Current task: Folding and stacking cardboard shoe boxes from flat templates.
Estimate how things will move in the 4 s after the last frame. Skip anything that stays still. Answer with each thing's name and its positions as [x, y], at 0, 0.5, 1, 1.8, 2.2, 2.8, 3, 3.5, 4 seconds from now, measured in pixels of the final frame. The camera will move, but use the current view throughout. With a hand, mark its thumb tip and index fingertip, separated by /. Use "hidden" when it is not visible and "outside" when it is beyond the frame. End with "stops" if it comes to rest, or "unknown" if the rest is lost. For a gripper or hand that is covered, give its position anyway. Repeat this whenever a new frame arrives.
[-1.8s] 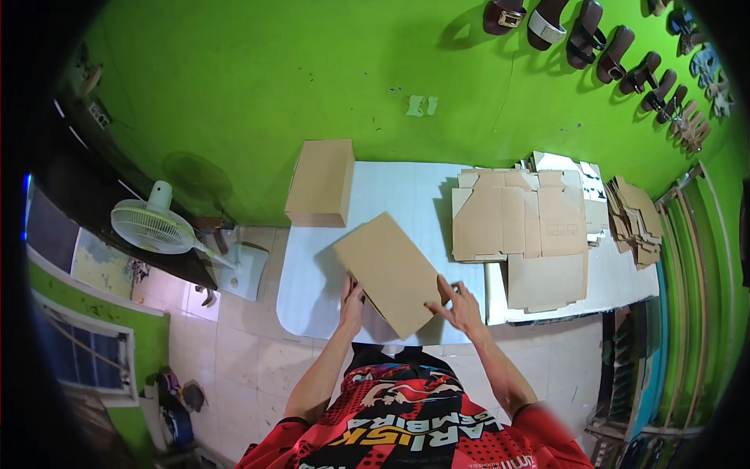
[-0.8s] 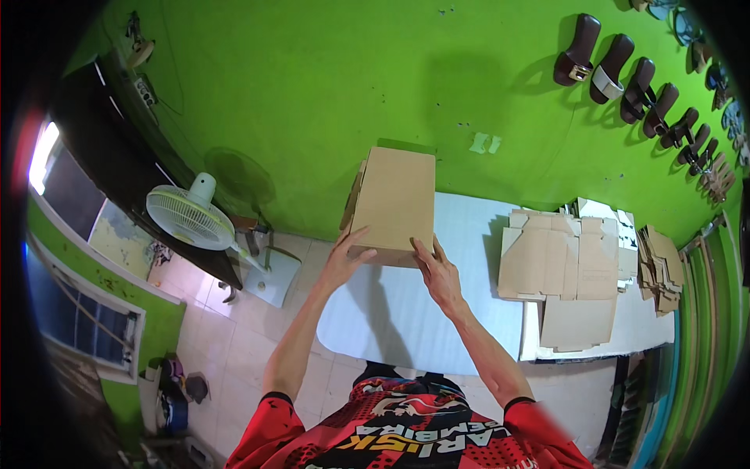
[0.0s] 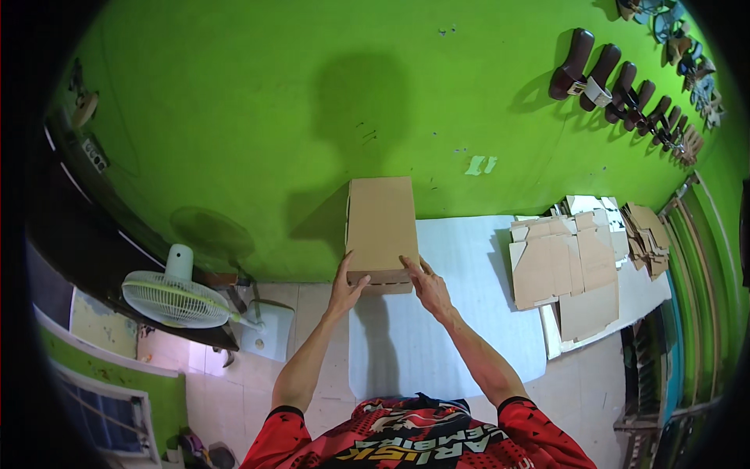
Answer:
brown cardboard shoe box (folding template): [567, 265] [567, 265] [567, 265] [569, 277] [569, 275] [502, 329] [490, 339] [481, 349] [513, 358]
left hand: [368, 278]/[352, 253] [364, 284]/[337, 254] [456, 306]/[444, 271] [513, 330]/[506, 302] [462, 288]/[459, 287] [427, 321]/[396, 301] [415, 343]/[405, 335] [405, 376]/[402, 383] [437, 402]/[439, 407]
right hand: [414, 276]/[405, 255] [403, 283]/[404, 255] [487, 298]/[500, 275] [548, 274]/[553, 249] [559, 259]/[559, 253] [526, 311]/[520, 315] [517, 313]/[512, 296] [490, 404]/[489, 378] [524, 320]/[525, 316]

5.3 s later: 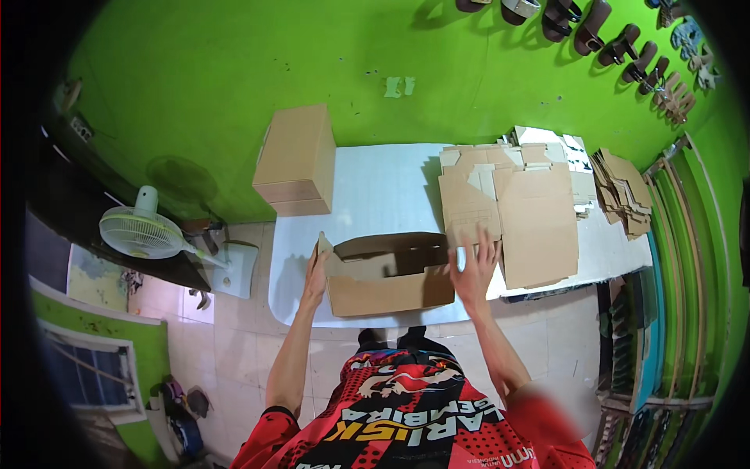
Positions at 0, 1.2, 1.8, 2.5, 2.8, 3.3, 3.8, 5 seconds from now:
brown cardboard shoe box (folding template): [389, 273] [394, 269] [392, 271] [393, 270] [393, 277] [393, 277] [394, 278] [394, 230]
left hand: [330, 250]/[326, 236] [365, 281]/[359, 256] [372, 284]/[331, 248] [346, 256]/[327, 235] [357, 270]/[348, 248] [372, 281]/[361, 254] [408, 319]/[394, 278] [319, 255]/[319, 239]
right hand: [452, 255]/[461, 235] [436, 278]/[438, 268] [417, 275]/[443, 237] [439, 244]/[446, 223] [428, 247]/[431, 240] [418, 256]/[431, 234] [420, 248]/[429, 233] [465, 231]/[470, 216]

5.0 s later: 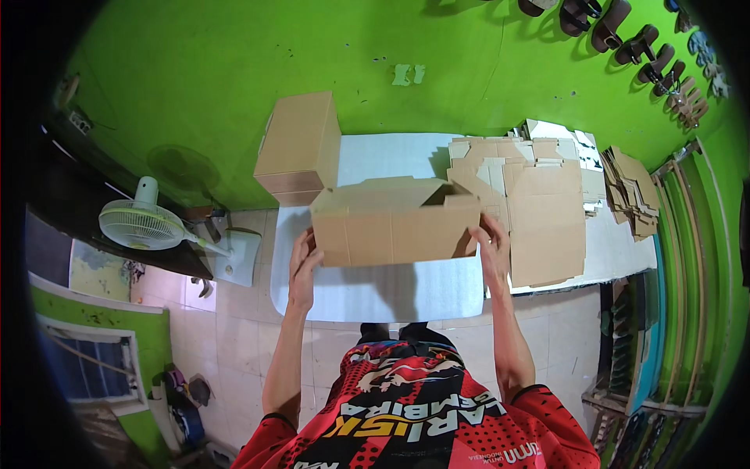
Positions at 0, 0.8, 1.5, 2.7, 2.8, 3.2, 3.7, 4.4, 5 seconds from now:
brown cardboard shoe box (folding template): [396, 225] [391, 255] [388, 257] [386, 254] [389, 254] [387, 252] [391, 265] stops
left hand: [318, 253]/[318, 236] [339, 264]/[332, 245] [346, 311]/[336, 282] [322, 262]/[318, 250] [326, 242]/[327, 233] [326, 235]/[328, 226] [329, 259]/[324, 251] [372, 313]/[353, 267] [371, 310]/[356, 276]
right hand: [470, 229]/[475, 212] [445, 263]/[446, 245] [441, 289]/[457, 261] [456, 246]/[455, 238] [456, 229]/[452, 226] [445, 225]/[439, 216] [467, 245]/[462, 240] [418, 307]/[425, 266] [420, 301]/[426, 270]

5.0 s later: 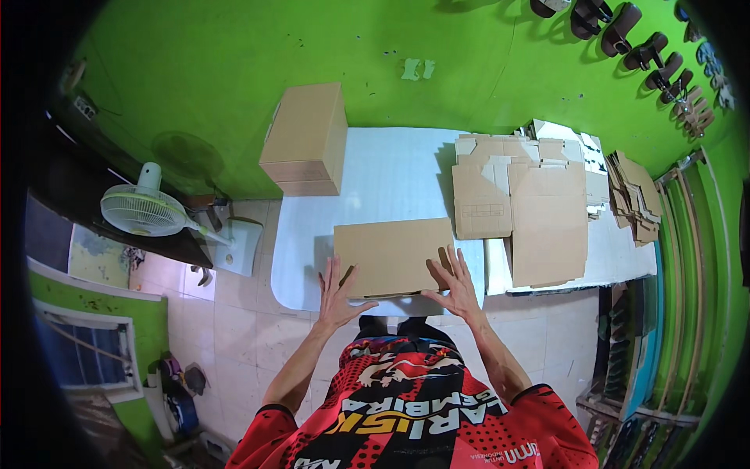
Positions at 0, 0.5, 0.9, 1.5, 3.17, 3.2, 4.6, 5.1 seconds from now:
brown cardboard shoe box: [309, 188] [309, 188] [309, 188] [309, 188] [309, 188] [309, 188] [304, 204] [305, 197]
brown cardboard shoe box: [304, 132] [304, 132] [304, 132] [304, 132] [304, 132] [304, 132] [296, 191] [299, 184]
brown cardboard shoe box (folding template): [394, 258] [393, 240] [404, 246] [409, 200] [298, 111] [298, 111] [310, 126] [313, 121]
left hand: [372, 303]/[358, 268] [355, 271]/[362, 251] [383, 287]/[372, 261] [374, 246]/[369, 225] [281, 170]/[281, 162] [280, 170]/[281, 163] [271, 183]/[289, 183] [275, 178]/[292, 179]
right hand: [421, 295]/[429, 264] [433, 247]/[440, 224] [441, 307]/[444, 281] [449, 245]/[451, 226] [311, 155]/[335, 129] [312, 156]/[335, 130] [342, 177]/[346, 175] [343, 171]/[344, 165]

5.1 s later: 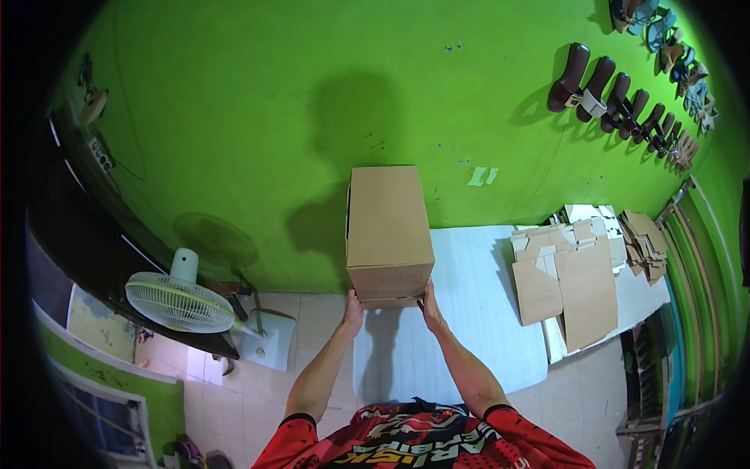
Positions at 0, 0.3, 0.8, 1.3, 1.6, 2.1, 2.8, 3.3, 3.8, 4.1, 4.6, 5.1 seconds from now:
brown cardboard shoe box: [390, 303] [392, 301] [412, 299] [421, 295] stops
brown cardboard shoe box: [390, 292] [393, 291] [414, 288] [422, 285] [426, 280] stops
brown cardboard shoe box (folding template): [389, 225] [391, 223] [415, 220] [421, 219] [427, 214] [426, 214] [414, 216] stops
brown cardboard shoe box (folding template): [573, 287] [573, 287] [573, 287] [573, 287] [573, 287] [573, 287] [573, 287] [576, 287] [572, 288] [575, 289] [589, 283] [534, 366]
left hand: [351, 282]/[361, 282] [354, 281]/[363, 281] [376, 281]/[383, 277] [382, 277]/[390, 276] [376, 269]/[376, 265] [416, 270]/[402, 233] [505, 329]/[501, 298] [522, 318]/[503, 297] [516, 321]/[503, 304] [515, 319]/[499, 301] [479, 310]/[457, 303] [469, 374]/[437, 349]
right hand: [431, 277]/[422, 269] [433, 278]/[424, 269] [454, 275]/[447, 267] [462, 272]/[453, 265] [473, 265]/[471, 261] [443, 262]/[446, 239] [530, 313]/[543, 298] [565, 301]/[574, 280] [562, 277]/[564, 250] [566, 267]/[569, 254] [576, 284]/[572, 280] [520, 388]/[516, 383]

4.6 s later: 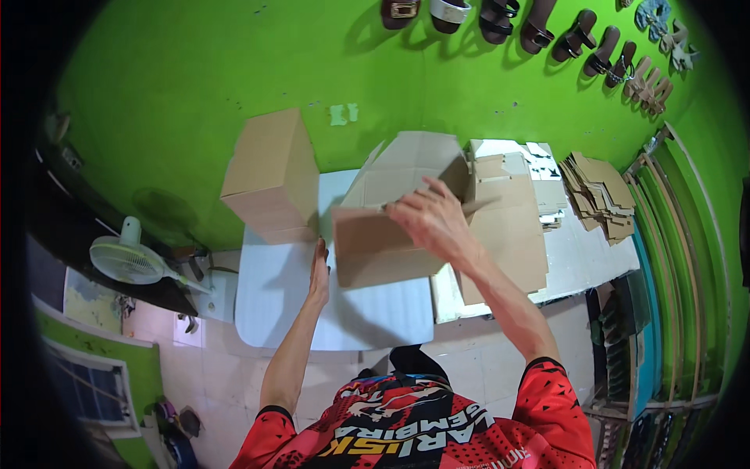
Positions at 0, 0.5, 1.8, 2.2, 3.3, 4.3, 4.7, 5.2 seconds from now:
brown cardboard shoe box (folding template): [401, 217] [343, 317] [354, 288] [360, 286] [353, 285] [362, 278] [371, 276] [368, 281]
left hand: [322, 250]/[319, 244] [298, 314]/[284, 287] [305, 304]/[292, 288] [334, 296]/[305, 281] [289, 286]/[287, 278] [342, 307]/[314, 284] [329, 303]/[298, 283] [336, 315]/[304, 292]
right hand: [402, 220]/[392, 214] [344, 340]/[338, 332] [351, 323]/[359, 297] [362, 282]/[359, 260] [434, 264]/[429, 248] [396, 247]/[392, 236] [437, 297]/[449, 283] [421, 300]/[441, 283]

